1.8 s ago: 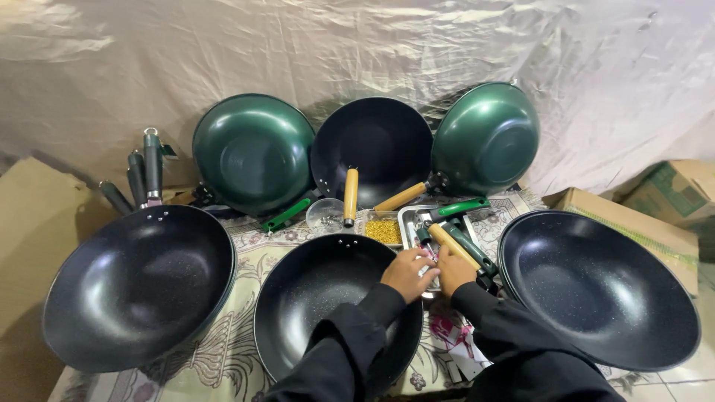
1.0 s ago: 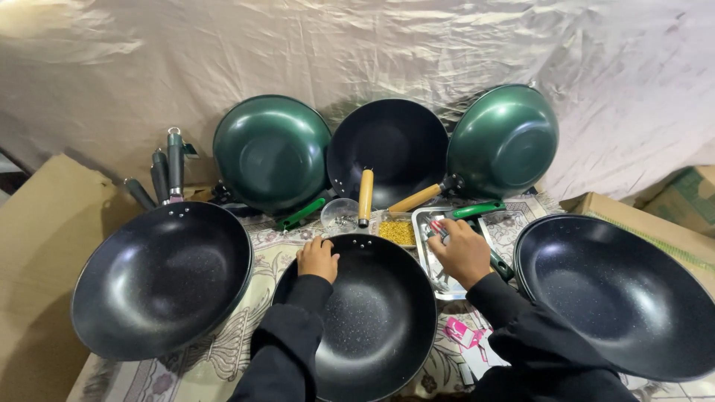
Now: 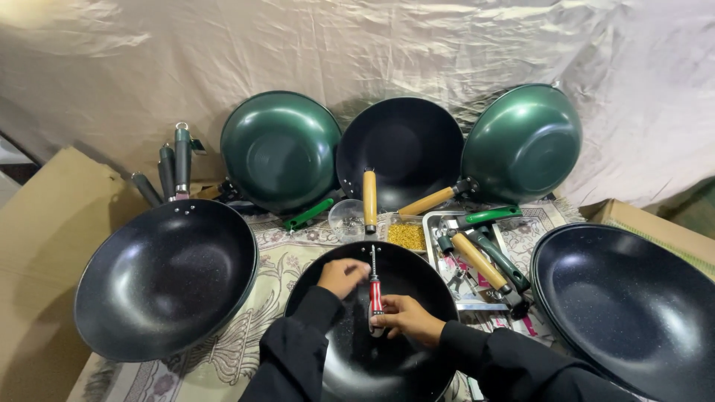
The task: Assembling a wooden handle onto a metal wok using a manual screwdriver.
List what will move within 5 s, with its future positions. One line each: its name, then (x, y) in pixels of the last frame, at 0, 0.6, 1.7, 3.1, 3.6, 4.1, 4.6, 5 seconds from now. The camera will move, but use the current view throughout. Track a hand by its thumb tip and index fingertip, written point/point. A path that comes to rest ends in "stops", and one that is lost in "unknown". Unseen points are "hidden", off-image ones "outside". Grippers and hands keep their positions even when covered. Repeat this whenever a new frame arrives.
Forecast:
left hand: (365, 271)/(364, 271) (371, 286)/(370, 293) (369, 284)/(366, 293) (375, 297)/(370, 300) (375, 284)/(365, 298) (373, 293)/(369, 297) stops

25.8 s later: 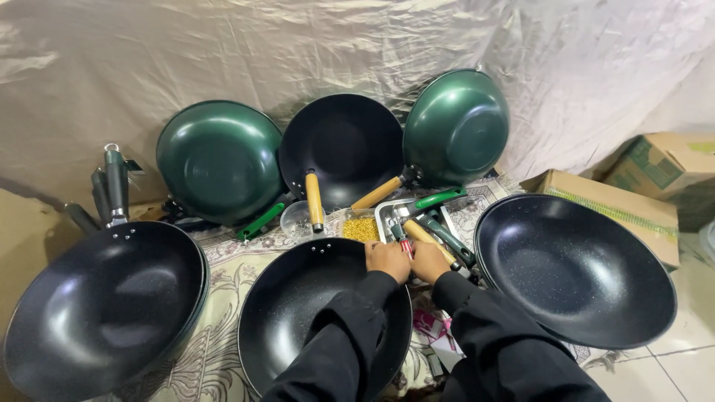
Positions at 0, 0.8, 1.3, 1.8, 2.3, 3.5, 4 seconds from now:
black wok with wooden handle: (325, 319) (314, 321) (303, 328) (302, 329) (306, 327) (292, 325) (288, 324)
left hand: (410, 252)/(401, 255) (402, 293)/(406, 262) (402, 337)/(419, 306) (397, 367)/(410, 357) (393, 326)/(399, 315) (377, 292)/(367, 269) (377, 293)/(366, 273)
right hand: (401, 255)/(413, 258) (410, 259)/(414, 253) (407, 248)/(405, 218) (392, 251)/(380, 231) (390, 259)/(385, 238) (393, 278)/(394, 258) (384, 278)/(396, 266)

